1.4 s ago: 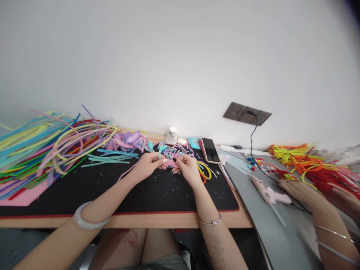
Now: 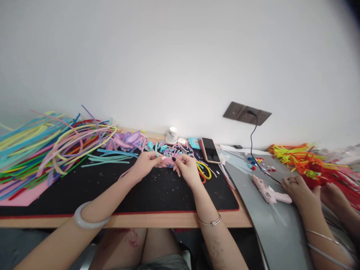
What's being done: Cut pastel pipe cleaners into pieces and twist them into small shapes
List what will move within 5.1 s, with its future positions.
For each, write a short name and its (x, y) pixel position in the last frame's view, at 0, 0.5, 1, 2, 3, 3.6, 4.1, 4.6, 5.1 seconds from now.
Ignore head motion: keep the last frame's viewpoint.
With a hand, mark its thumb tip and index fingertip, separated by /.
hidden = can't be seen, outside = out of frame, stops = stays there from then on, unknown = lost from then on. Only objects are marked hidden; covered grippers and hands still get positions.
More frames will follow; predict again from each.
pink and teal twisted pipe cleaner shape: (168, 160) (169, 169) (167, 165) (169, 174) (167, 166) (167, 164) stops
left hand: (166, 158)/(165, 159) (167, 165)/(168, 166) (166, 164)/(167, 165) (169, 172)/(164, 176) (165, 164)/(164, 167) (166, 161)/(165, 163) (168, 162)/(167, 163) (168, 161)/(166, 162) (169, 162)/(169, 160)
right hand: (175, 159)/(176, 165) (171, 165)/(166, 177) (168, 170)/(169, 177) (174, 161)/(176, 167) (176, 163)/(178, 168) (176, 162)/(177, 167) (174, 160)/(173, 161) (175, 159)/(178, 162) (174, 160)/(176, 162)

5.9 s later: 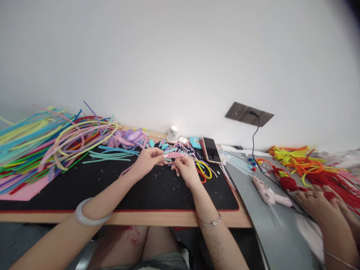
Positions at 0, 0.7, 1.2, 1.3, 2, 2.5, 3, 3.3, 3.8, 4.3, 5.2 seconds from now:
pink and teal twisted pipe cleaner shape: (170, 156) (171, 156) (170, 158) (170, 159) (169, 164) (169, 164) (169, 164) (169, 163) (169, 164) (169, 166) (165, 175)
left hand: (168, 155)/(166, 157) (170, 156)/(166, 158) (170, 158)/(167, 159) (171, 159)/(168, 161) (172, 169)/(169, 176) (172, 166)/(168, 173) (172, 165)/(170, 174) (172, 165)/(171, 173) (172, 167)/(168, 175) (173, 167)/(170, 175) (172, 171)/(168, 181)
right hand: (174, 159)/(173, 164) (173, 160)/(171, 157) (175, 158)/(175, 156) (176, 157)/(176, 158) (172, 166)/(171, 163) (174, 160)/(173, 163) (173, 162)/(173, 165) (173, 163)/(172, 165) (172, 164)/(172, 163) (172, 161)/(172, 164) (169, 167)/(170, 169)

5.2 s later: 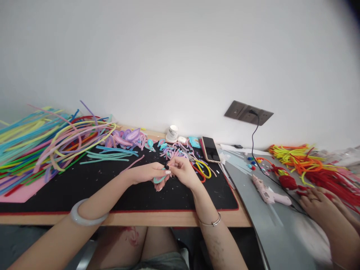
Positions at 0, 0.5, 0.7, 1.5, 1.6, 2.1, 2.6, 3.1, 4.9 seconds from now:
pink and teal twisted pipe cleaner shape: (164, 175) (164, 174) (166, 170) (170, 165) (170, 165) (170, 164) (172, 162) stops
left hand: (171, 171)/(167, 181) (171, 169)/(167, 177) (171, 168)/(168, 176) (168, 170)/(164, 174) (169, 170)/(165, 176) (172, 165)/(166, 174) (168, 167)/(167, 170) (170, 166)/(166, 172) (172, 161)/(171, 168)
right hand: (168, 167)/(169, 169) (169, 165)/(170, 166) (172, 160)/(171, 163) (171, 164)/(174, 169) (171, 164)/(175, 169) (173, 160)/(175, 167) (172, 159)/(177, 167) (173, 162)/(176, 166) (176, 156)/(177, 163)

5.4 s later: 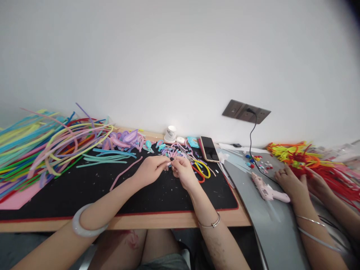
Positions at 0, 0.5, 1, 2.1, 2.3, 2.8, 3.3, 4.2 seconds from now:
pink and teal twisted pipe cleaner shape: (170, 161) (160, 159) (160, 157) (159, 152) (159, 152) (164, 157) stops
scissors with red and yellow handles: (197, 165) (197, 165) (195, 165) (191, 172) (190, 173) (180, 173) (178, 172) hidden
left hand: (168, 163)/(170, 168) (164, 154)/(165, 159) (165, 157)/(166, 157) (162, 153)/(160, 157) (162, 153)/(161, 156) (166, 157)/(167, 162) (166, 157)/(165, 162) (166, 157)/(164, 163)
right hand: (171, 161)/(176, 167) (187, 159)/(189, 160) (200, 173)/(201, 169) unknown

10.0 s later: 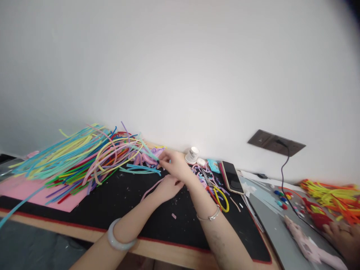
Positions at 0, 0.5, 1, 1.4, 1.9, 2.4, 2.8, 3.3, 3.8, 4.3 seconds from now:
long teal pipe cleaners: (150, 153) (178, 172) (186, 183) (184, 181) (185, 185) (183, 179) (181, 177) (182, 177) (183, 177) (187, 183)
left hand: (185, 180)/(185, 179) (180, 167)/(185, 171) (187, 174)/(187, 179) (184, 172)/(184, 177) (187, 176)/(185, 179) (187, 177)/(183, 178) (183, 170)/(178, 172) (178, 168)/(173, 171) (177, 166)/(172, 169) (184, 172)/(179, 174)
right hand: (163, 164)/(159, 163) (190, 188)/(189, 187) (191, 187)/(189, 191) (193, 185)/(186, 191) (191, 190)/(190, 194) (233, 235)/(231, 235) (186, 189)/(188, 197) (258, 217)/(255, 228) (201, 179)/(199, 188) (197, 182)/(193, 193)

